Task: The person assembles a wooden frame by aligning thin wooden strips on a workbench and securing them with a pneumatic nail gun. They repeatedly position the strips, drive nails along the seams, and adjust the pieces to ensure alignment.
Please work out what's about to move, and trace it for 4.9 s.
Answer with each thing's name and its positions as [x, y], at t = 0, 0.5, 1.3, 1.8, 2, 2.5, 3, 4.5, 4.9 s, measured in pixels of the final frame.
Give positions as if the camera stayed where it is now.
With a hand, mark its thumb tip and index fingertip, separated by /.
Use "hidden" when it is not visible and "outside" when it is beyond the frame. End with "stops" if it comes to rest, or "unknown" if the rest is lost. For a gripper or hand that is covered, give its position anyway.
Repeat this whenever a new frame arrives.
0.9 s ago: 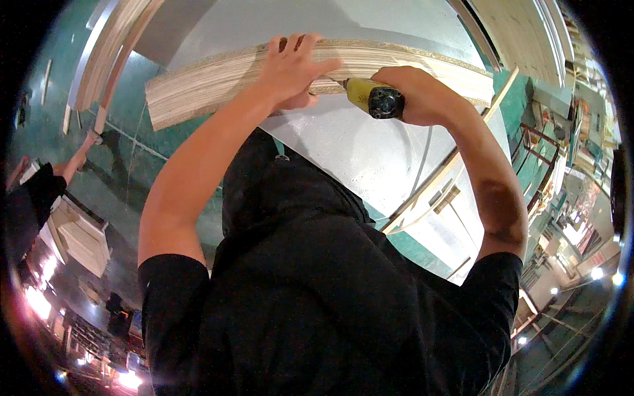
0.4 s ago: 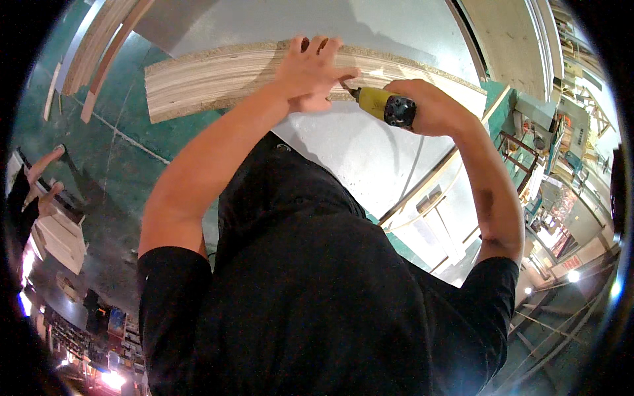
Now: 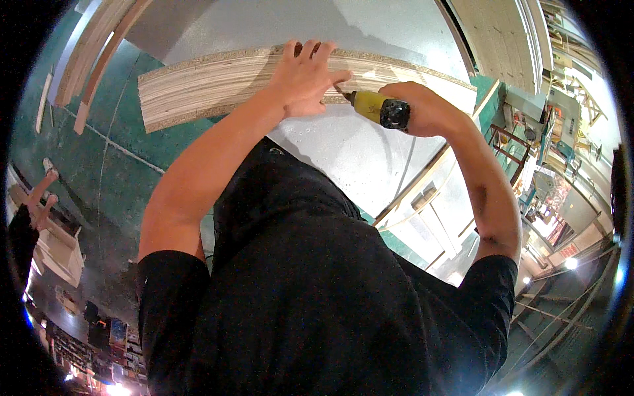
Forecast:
yellow pneumatic nail gun: [378, 108] [388, 65] [383, 62] [436, 140] [439, 172] [455, 167] [441, 183] [443, 170] [459, 154]
long stack of wooden strips: [309, 77] [306, 77] [305, 75] [300, 86] [297, 92] [306, 92] [306, 109] stops
left hand: [319, 99]/[349, 73] [319, 102]/[348, 77] [319, 102]/[347, 78] [274, 116]/[301, 90] [237, 124]/[268, 87] [360, 123]/[392, 104] [348, 142]/[383, 127] [387, 151]/[415, 137] [388, 153]/[415, 137]
right hand: [398, 127]/[377, 96] [404, 84]/[385, 58] [403, 80]/[383, 61] [438, 160]/[439, 138] [436, 189]/[438, 170] [452, 173]/[449, 159] [437, 192]/[433, 178] [437, 177]/[435, 165] [448, 159]/[446, 151]

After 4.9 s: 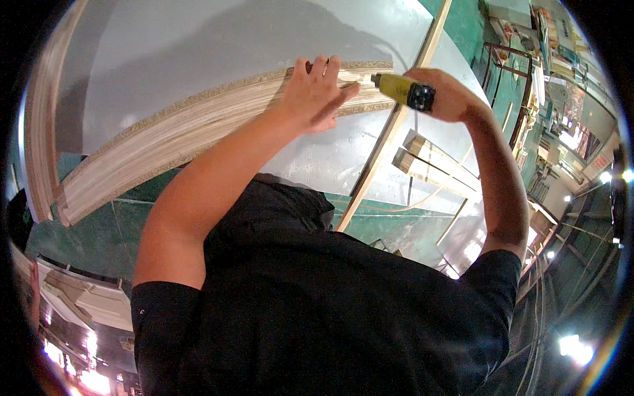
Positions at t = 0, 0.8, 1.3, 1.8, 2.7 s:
yellow pneumatic nail gun: [404, 90] [393, 77] [352, 169] [312, 188] [312, 188]
long stack of wooden strips: [216, 119] [209, 119] [206, 119] [200, 117] [190, 121]
left hand: [329, 120]/[356, 87] [327, 119]/[355, 86] [259, 138]/[280, 89] [124, 191]/[115, 139] [119, 197]/[103, 166]
right hand: [409, 99]/[404, 89] [408, 91]/[393, 73] [358, 179]/[363, 150] [312, 156]/[309, 104] [307, 91]/[298, 60]

